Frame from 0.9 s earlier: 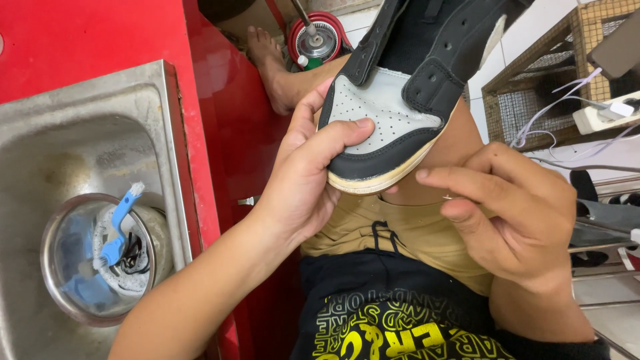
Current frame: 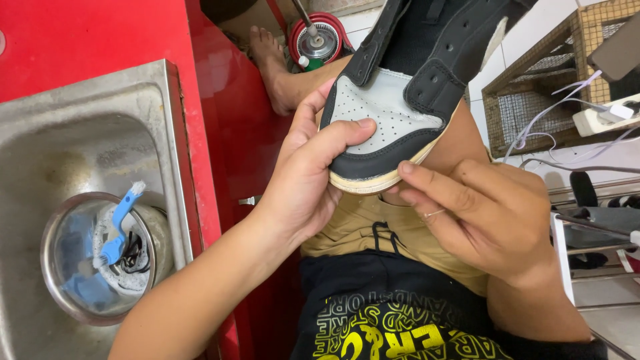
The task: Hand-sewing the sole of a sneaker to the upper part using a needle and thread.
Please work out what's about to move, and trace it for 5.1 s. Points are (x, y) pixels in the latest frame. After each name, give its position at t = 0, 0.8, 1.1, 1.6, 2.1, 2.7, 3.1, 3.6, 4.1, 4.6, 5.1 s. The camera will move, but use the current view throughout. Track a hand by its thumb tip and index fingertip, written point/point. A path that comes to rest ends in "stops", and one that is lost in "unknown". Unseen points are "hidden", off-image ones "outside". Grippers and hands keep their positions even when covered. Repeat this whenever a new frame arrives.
black and grey sneaker: (403, 79) (403, 80) (403, 79) (402, 80) (401, 81) (405, 79) (403, 82) (407, 92) (396, 96) (405, 101) (405, 100)
thin sewing awl needle: (438, 212) (459, 179) (460, 178) (458, 182) (454, 189) (429, 173) (459, 176) (495, 181) (488, 183) (485, 198) (435, 194)
left hand: (365, 125)/(345, 82) (368, 127)/(347, 83) (367, 127)/(346, 84) (369, 126)/(347, 85) (365, 128)/(346, 86) (369, 127)/(344, 85) (366, 132)/(347, 86) (381, 150)/(365, 102) (414, 168)/(400, 107) (413, 165)/(378, 100) (416, 166)/(383, 101)
right hand: (409, 191)/(408, 167) (443, 171)/(439, 168) (441, 171)/(438, 165) (440, 174)/(434, 166) (436, 180)/(431, 168) (446, 176)/(433, 163) (452, 182)/(462, 180) (437, 166)/(462, 140) (434, 180)/(471, 144) (464, 189)/(473, 188) (443, 197)/(444, 195)

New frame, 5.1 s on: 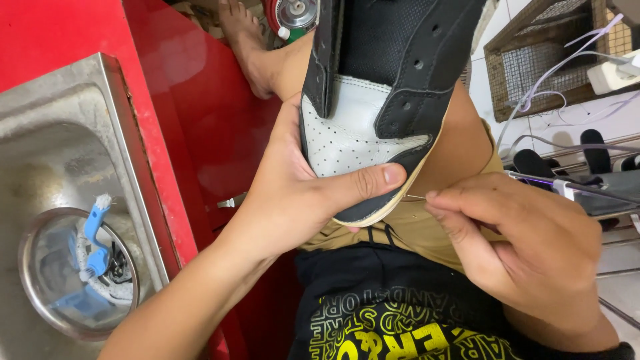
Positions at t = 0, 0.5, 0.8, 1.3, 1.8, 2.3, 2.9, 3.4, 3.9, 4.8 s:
thin sewing awl needle: (424, 197) (419, 195) (418, 193) (415, 190) (414, 190) (413, 190) (452, 203) (449, 191) (460, 202) (459, 202)
left hand: (394, 175)/(354, 89) (393, 175)/(351, 88) (394, 177)/(351, 88) (393, 174)/(347, 91) (392, 174)/(343, 91) (391, 173)/(339, 92) (391, 174)/(341, 91) (396, 172)/(343, 93) (395, 172)/(347, 87) (393, 171)/(341, 89)
right hand: (434, 200)/(435, 198) (429, 201)/(429, 194) (428, 199)/(431, 193) (425, 200)/(431, 190) (424, 200)/(425, 192) (424, 202)/(425, 191) (422, 212)/(420, 196) (430, 201)/(429, 189) (431, 196)/(434, 187) (429, 196)/(430, 189)

